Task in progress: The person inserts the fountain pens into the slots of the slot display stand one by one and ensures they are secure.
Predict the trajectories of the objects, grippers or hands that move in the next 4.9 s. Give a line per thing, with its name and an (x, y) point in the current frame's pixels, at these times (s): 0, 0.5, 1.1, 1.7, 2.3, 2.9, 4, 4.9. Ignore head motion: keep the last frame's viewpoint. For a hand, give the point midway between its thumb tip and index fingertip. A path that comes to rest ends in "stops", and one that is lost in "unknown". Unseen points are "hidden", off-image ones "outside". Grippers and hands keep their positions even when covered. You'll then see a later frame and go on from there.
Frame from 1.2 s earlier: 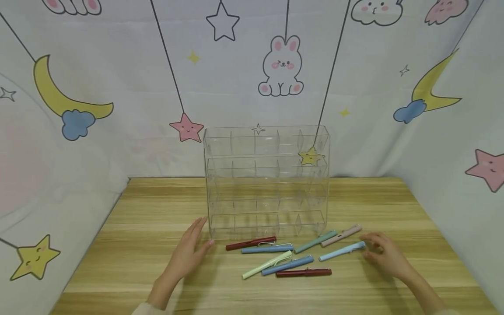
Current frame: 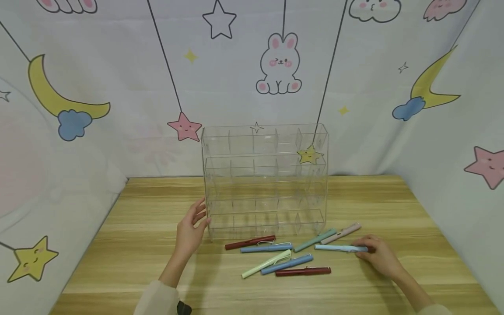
light blue fountain pen: (341, 249) (341, 249) (341, 245) (328, 231) (300, 219) (256, 219) (228, 225) (229, 224)
right hand: (348, 247) (349, 247) (357, 239) (346, 226) (316, 212) (270, 210) (238, 219) (242, 220)

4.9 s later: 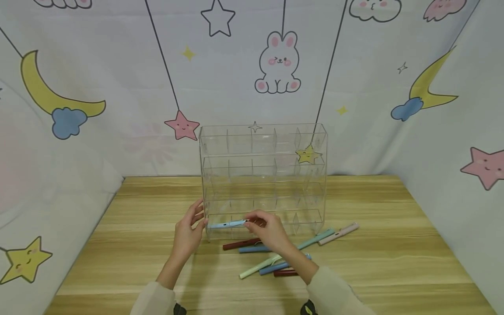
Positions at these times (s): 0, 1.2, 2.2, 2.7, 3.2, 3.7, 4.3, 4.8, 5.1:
dusty pink fountain pen: (339, 234) (339, 233) (343, 248) (343, 249) (338, 241) (317, 227) (284, 219) (269, 221) (263, 222)
right hand: (240, 220) (339, 223) (343, 241) (344, 245) (342, 240) (321, 227) (290, 218) (271, 220) (263, 221)

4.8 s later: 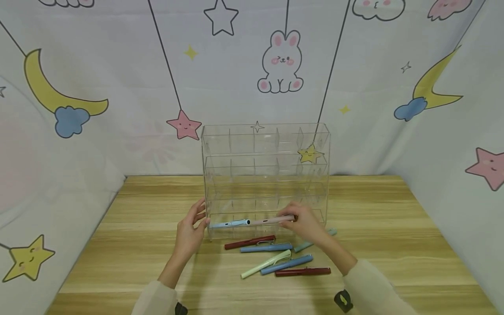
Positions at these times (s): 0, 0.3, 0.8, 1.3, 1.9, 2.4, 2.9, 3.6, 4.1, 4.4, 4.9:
dusty pink fountain pen: (271, 220) (265, 222) (260, 222) stops
right hand: (273, 219) (265, 221) (258, 221) (265, 218) (266, 219) (265, 220) (267, 220) (294, 238) (311, 261) (312, 267) (312, 270)

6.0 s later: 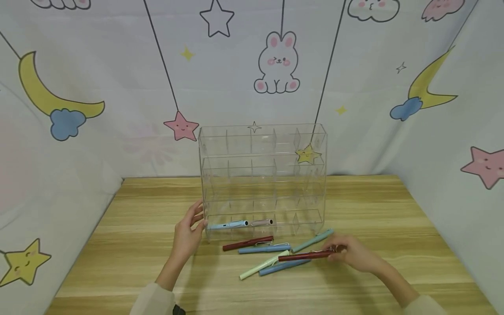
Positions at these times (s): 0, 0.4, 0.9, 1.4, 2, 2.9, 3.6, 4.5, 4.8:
dark red fountain pen: (309, 255) (307, 226) (299, 223) (298, 222) (292, 220) (284, 219) stops
right hand: (318, 253) (316, 227) (306, 223) (302, 223) (292, 219) (283, 218) (288, 216) (287, 219) (286, 220)

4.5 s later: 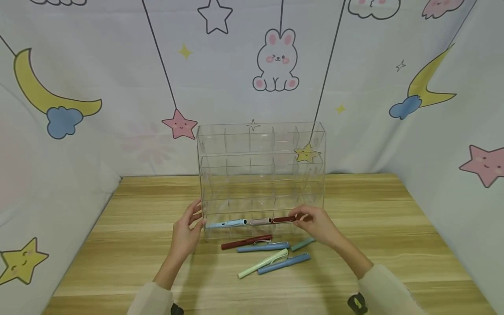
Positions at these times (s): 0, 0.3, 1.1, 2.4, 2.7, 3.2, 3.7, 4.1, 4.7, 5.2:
sage green fountain pen: (306, 242) (306, 242) (306, 242) (313, 240) (315, 241) (317, 241) (320, 238) (325, 221) (317, 220) (310, 219)
right hand: (286, 218) (285, 219) (306, 218) (318, 235) (321, 239) (322, 241) (327, 238) (332, 224) (319, 221) (307, 218)

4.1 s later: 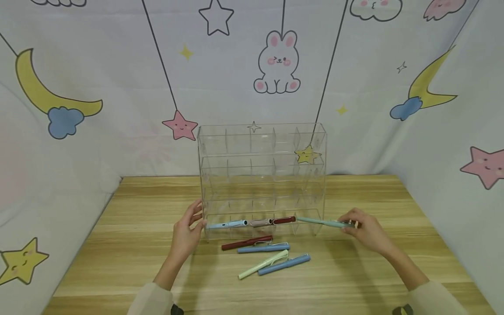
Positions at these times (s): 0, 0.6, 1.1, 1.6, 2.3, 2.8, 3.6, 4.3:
sage green fountain pen: (326, 222) (318, 221) (310, 220) stops
right hand: (333, 225) (319, 222) (308, 219) (302, 218) (310, 216) (310, 218) (312, 229) (295, 258)

